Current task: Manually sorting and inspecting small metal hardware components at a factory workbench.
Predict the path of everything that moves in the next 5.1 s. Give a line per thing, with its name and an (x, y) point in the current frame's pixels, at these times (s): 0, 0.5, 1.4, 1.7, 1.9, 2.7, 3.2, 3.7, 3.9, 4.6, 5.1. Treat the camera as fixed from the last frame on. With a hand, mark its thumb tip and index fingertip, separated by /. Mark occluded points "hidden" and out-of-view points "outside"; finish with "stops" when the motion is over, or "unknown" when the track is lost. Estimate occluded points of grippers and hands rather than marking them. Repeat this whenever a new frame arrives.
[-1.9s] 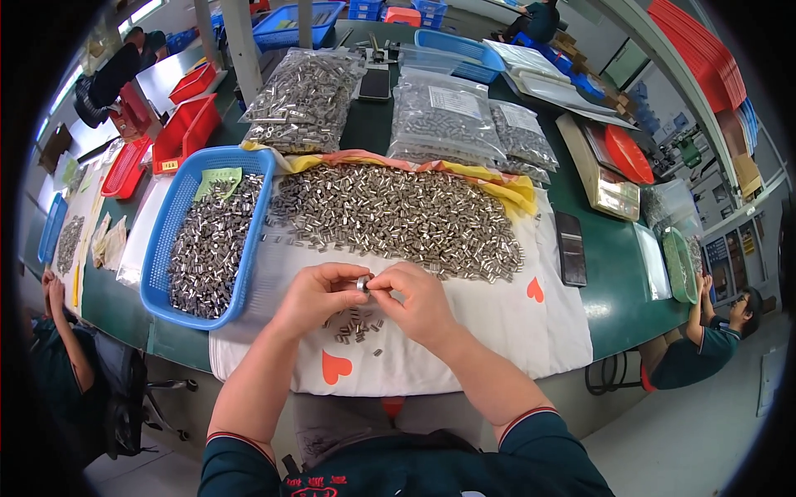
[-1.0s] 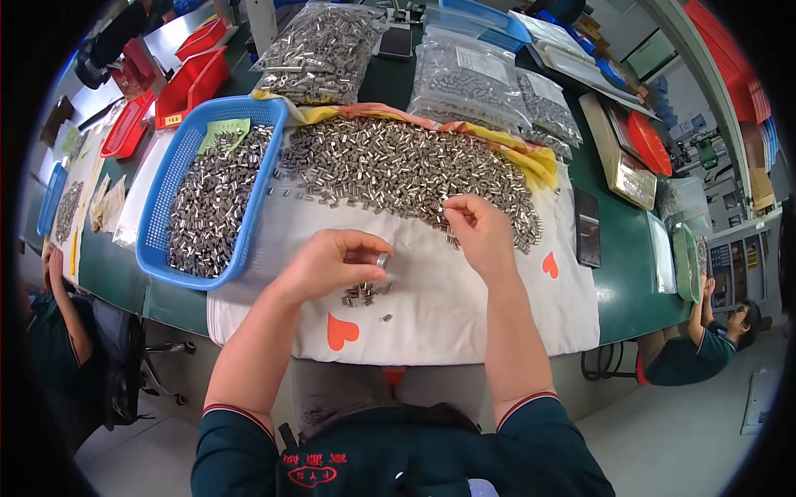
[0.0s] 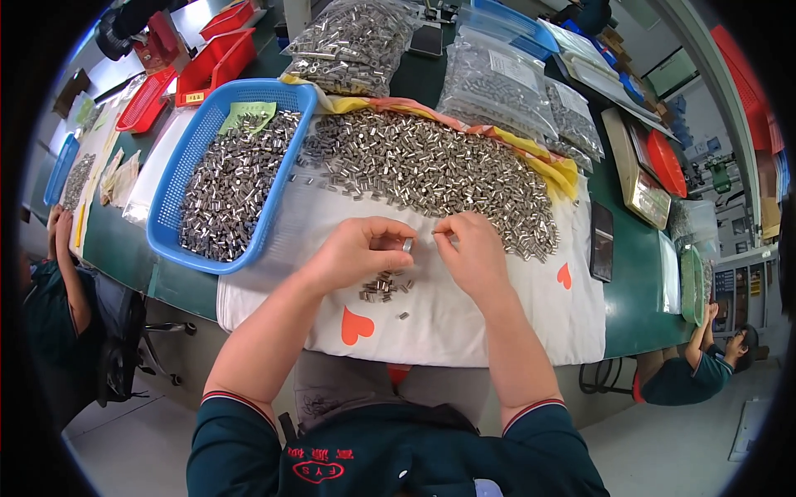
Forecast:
small silver ring gauge: (407, 246) (408, 241) (411, 266) (402, 242) (404, 243) (408, 257) (423, 258) (424, 248) (433, 232) (417, 244) (410, 262)
left hand: (405, 262)/(412, 240) (407, 254)/(411, 232) (406, 279)/(417, 258) (400, 258)/(407, 235) (402, 252)/(405, 227) (407, 269)/(413, 246) (417, 275)/(422, 251) (424, 267)/(429, 242) (424, 250)/(429, 226) (411, 258)/(415, 233) (409, 276)/(415, 254)
right hand: (441, 237)/(443, 233) (419, 251)/(420, 243) (461, 231)/(462, 230) (447, 235)/(449, 231) (423, 248)/(425, 244) (437, 243)/(438, 237) (468, 223)/(470, 222) (463, 226)/(466, 224) (455, 223)/(459, 224) (426, 253)/(428, 250) (447, 233)/(450, 225)

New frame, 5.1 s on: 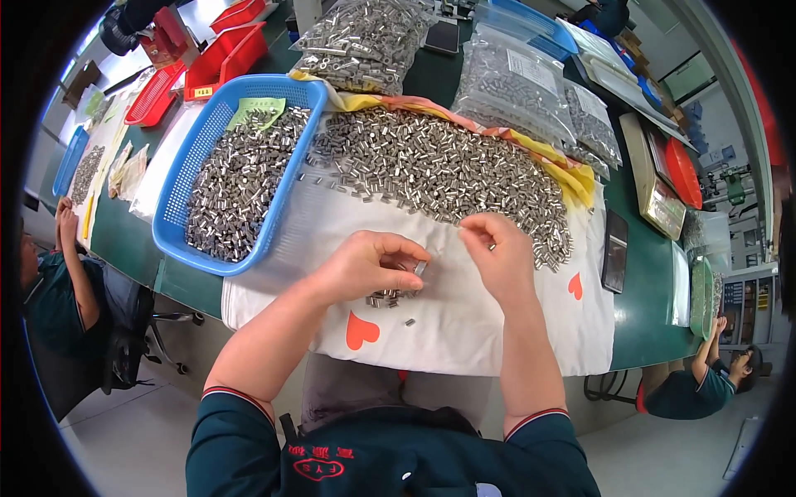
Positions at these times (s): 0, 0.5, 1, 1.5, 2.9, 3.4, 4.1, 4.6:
small silver ring gauge: (419, 268) (422, 271) (417, 249) (418, 247) (419, 244) (419, 244) (424, 260) (418, 241)
left hand: (417, 283)/(424, 260) (419, 289)/(425, 265) (417, 266)/(422, 241) (415, 263)/(421, 239) (416, 256)/(422, 232) (418, 258)/(421, 235) (422, 278)/(428, 255) (416, 255)/(421, 231)
right hand: (458, 239)/(461, 231) (453, 232)/(452, 227) (434, 259)/(432, 252) (434, 257)/(435, 248) (438, 250)/(434, 242) (431, 255)/(434, 251) (442, 238)/(446, 231) (436, 250)/(433, 244)

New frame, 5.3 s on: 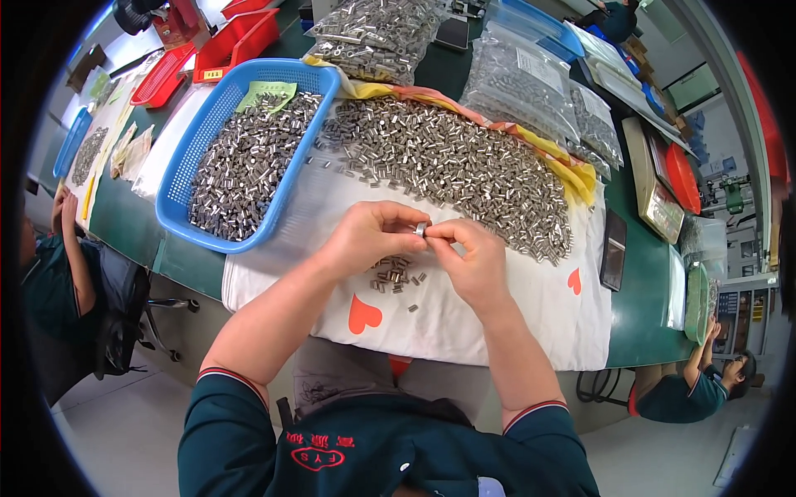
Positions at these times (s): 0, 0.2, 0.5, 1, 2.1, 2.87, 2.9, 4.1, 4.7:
small silver ring gauge: (420, 230) (423, 239) (429, 251) (423, 226) (426, 246) (423, 233) (423, 233) (429, 256) hidden
left hand: (421, 243)/(425, 221) (423, 251)/(429, 228) (426, 263)/(432, 241) (423, 240)/(427, 218) (424, 260)/(429, 239) (420, 246)/(428, 223) (421, 246)/(428, 223) (425, 270)/(432, 247) (440, 267)/(447, 243)
right hand: (437, 241)/(435, 234) (438, 244)/(437, 237) (465, 216)/(466, 210) (448, 229)/(448, 224) (470, 225)/(473, 218) (436, 242)/(436, 235) (436, 242)/(436, 235) (448, 226)/(451, 218) (459, 206)/(460, 201)

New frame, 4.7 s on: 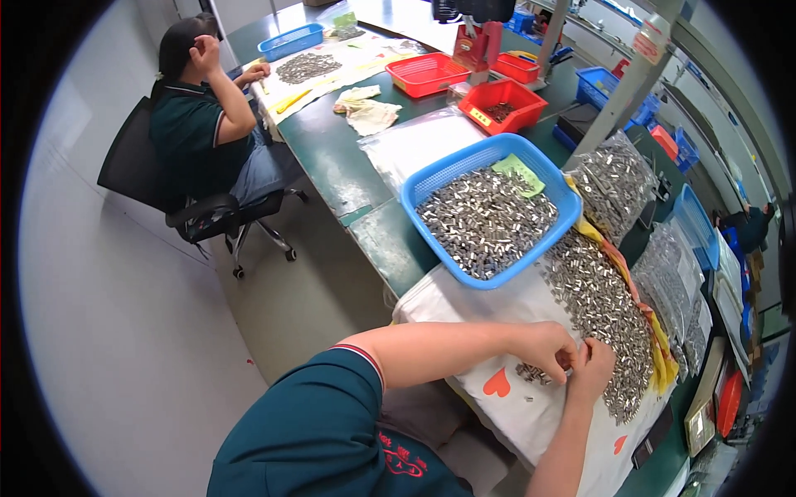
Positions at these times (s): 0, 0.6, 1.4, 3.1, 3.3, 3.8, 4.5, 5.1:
small silver ring gauge: hidden hidden (546, 355) (560, 353) (556, 351) (558, 350) (538, 374) (544, 367)
left hand: (557, 382)/(569, 368) (545, 383)/(558, 370) (541, 363)/(548, 350) (556, 360)/(567, 349) (549, 358)/(562, 347) (552, 357)/(564, 344) (529, 377)/(543, 373) (535, 375)/(551, 371)
right hand: (584, 347)/(586, 344) (580, 353)/(582, 345) (577, 349)/(579, 346) (564, 363)/(568, 358) (565, 362)/(569, 358) (562, 361)/(568, 359) (578, 358)/(582, 357) (579, 360)/(581, 358)

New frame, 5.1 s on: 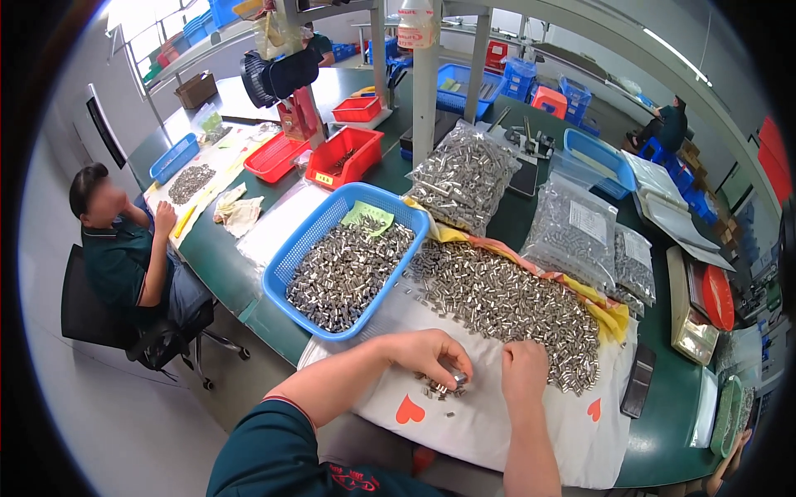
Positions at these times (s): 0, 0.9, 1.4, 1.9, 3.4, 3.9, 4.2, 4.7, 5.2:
small silver ring gauge: (459, 378) (466, 375) (471, 351) (473, 351) (472, 386) (478, 369) (479, 349) (477, 353) (464, 379)
small metal sleeve: hidden (510, 351) (478, 353) (478, 353) hidden hidden hidden hidden hidden
left hand: (451, 388)/(469, 378) (458, 387)/(474, 376) (467, 360)/(478, 342) (469, 360)/(479, 343) (464, 396)/(480, 383) (470, 378)/(483, 364) (475, 361)/(484, 341) (472, 363)/(482, 344) (455, 388)/(469, 374)
right hand: (507, 352)/(508, 350) (503, 350)/(506, 345) (482, 355)/(483, 348) (480, 359)/(482, 354) (498, 349)/(501, 349) (497, 349)/(500, 348) (490, 355)/(490, 350) (484, 361)/(487, 357) (517, 361)/(525, 355)

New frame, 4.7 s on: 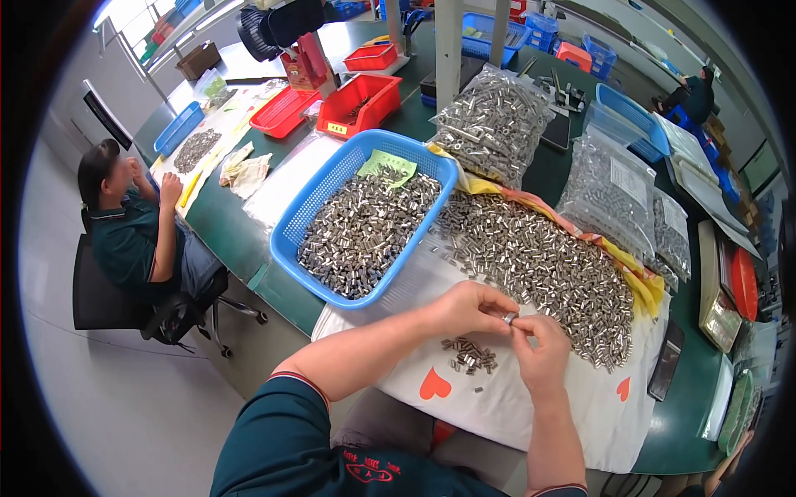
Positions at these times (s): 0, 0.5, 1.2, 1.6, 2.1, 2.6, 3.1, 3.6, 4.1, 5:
small silver ring gauge: (509, 318) (495, 348) (503, 316) (506, 317) (501, 335) (503, 340) (511, 314) (506, 317) (503, 351) (524, 310)
left hand: (503, 329)/(514, 309) (485, 358)/(500, 342) (499, 329)/(511, 309) (501, 328)/(510, 309) (495, 347)/(506, 329) (492, 354)/(508, 338) (506, 325)/(515, 306) (503, 330)/(512, 312) (496, 362)/(511, 348) (513, 329)/(524, 308)
right hand: (516, 328)/(520, 323) (550, 329)/(558, 322) (528, 326)/(530, 321) (515, 328)/(518, 322) (527, 324)/(532, 319) (539, 322)/(544, 319) (518, 325)/(522, 317) (513, 331)/(516, 326) (539, 314)/(542, 312) (539, 319)/(542, 313)

